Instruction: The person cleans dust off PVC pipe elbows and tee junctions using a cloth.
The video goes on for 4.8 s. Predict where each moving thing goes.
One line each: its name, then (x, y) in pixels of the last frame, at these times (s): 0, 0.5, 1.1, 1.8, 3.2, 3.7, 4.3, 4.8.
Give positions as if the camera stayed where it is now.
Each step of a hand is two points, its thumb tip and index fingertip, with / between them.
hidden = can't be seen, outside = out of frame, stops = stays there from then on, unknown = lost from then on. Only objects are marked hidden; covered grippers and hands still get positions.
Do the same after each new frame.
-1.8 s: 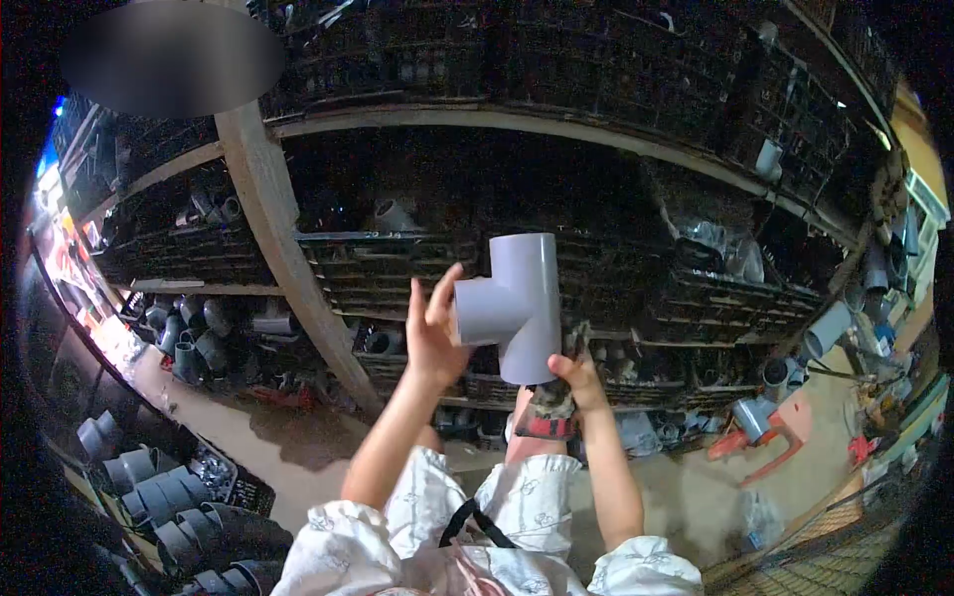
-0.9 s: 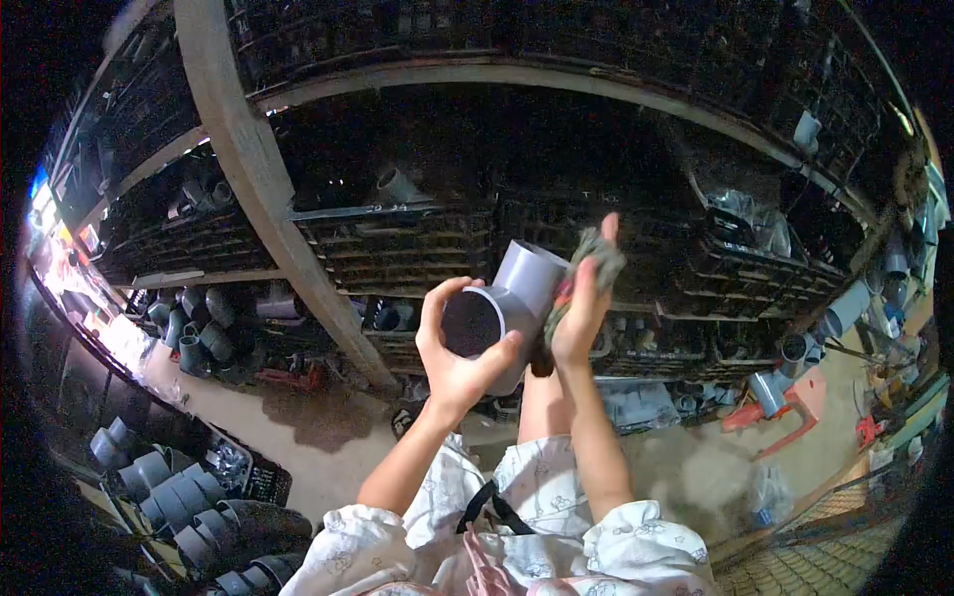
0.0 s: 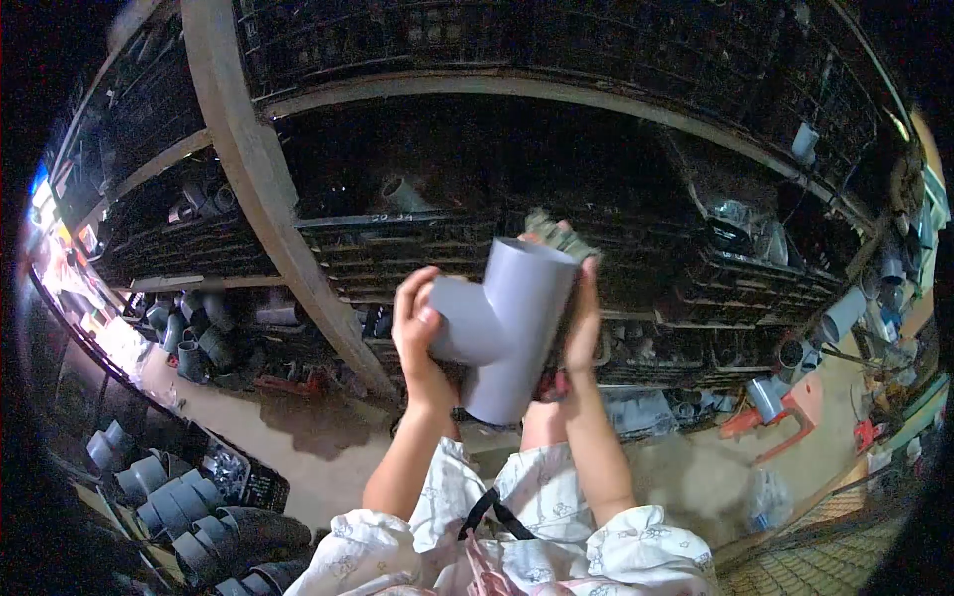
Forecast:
gray PVC tee junction: (507, 326) (483, 313) (500, 335) (519, 331) (490, 338) (476, 331) stops
green and red cloth: (566, 253) (524, 369) (546, 349) (559, 369) (536, 393) (517, 383) (522, 394) (515, 399)
left hand: (416, 307)/(427, 269) (411, 306)/(408, 274) (432, 315)/(433, 292) (466, 295)/(462, 277) (471, 326)/(425, 291) (449, 311)/(412, 282) (450, 312)/(411, 280) (436, 286)/(449, 282)
right hand: (594, 269)/(553, 236) (552, 300)/(533, 276) (574, 299)/(559, 268) (562, 317)/(550, 297) (566, 334)/(530, 344) (513, 374)/(507, 363) (520, 364)/(508, 355) (516, 361)/(504, 354)

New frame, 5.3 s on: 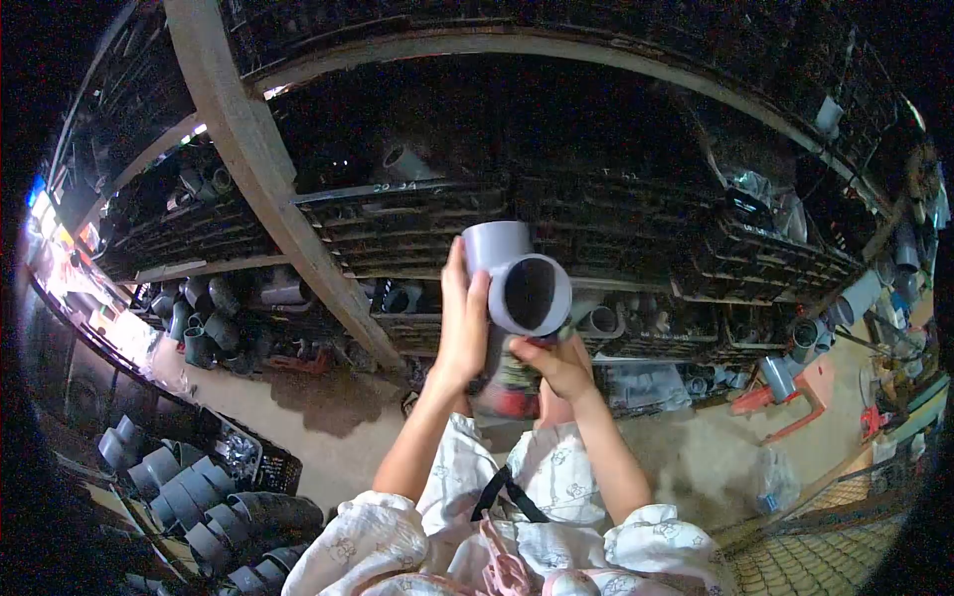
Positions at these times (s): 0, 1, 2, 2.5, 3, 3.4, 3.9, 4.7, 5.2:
gray PVC tee junction: (510, 292) (508, 307) (498, 266) (495, 301) (507, 308) (538, 308) (530, 307) (501, 343) (502, 347)
green and red cloth: (514, 378) (577, 342) (522, 308) (547, 300) (553, 324) (584, 348) (549, 390) (527, 304) (542, 318)
left hand: (482, 275)/(460, 242) (425, 308)/(458, 293) (456, 255)/(497, 250) (438, 267)/(457, 257) (444, 289)/(466, 284) (519, 329)/(486, 271) (523, 346)/(467, 279) (512, 363)/(489, 309) (514, 373)/(489, 321)
right hand: (507, 343)/(513, 319) (554, 316)/(541, 298) (532, 293)/(555, 256) (549, 294)/(530, 274) (572, 290)/(555, 258) (585, 310)/(570, 283) (572, 339)/(553, 330) (535, 319)/(512, 269) (539, 312)/(529, 282)

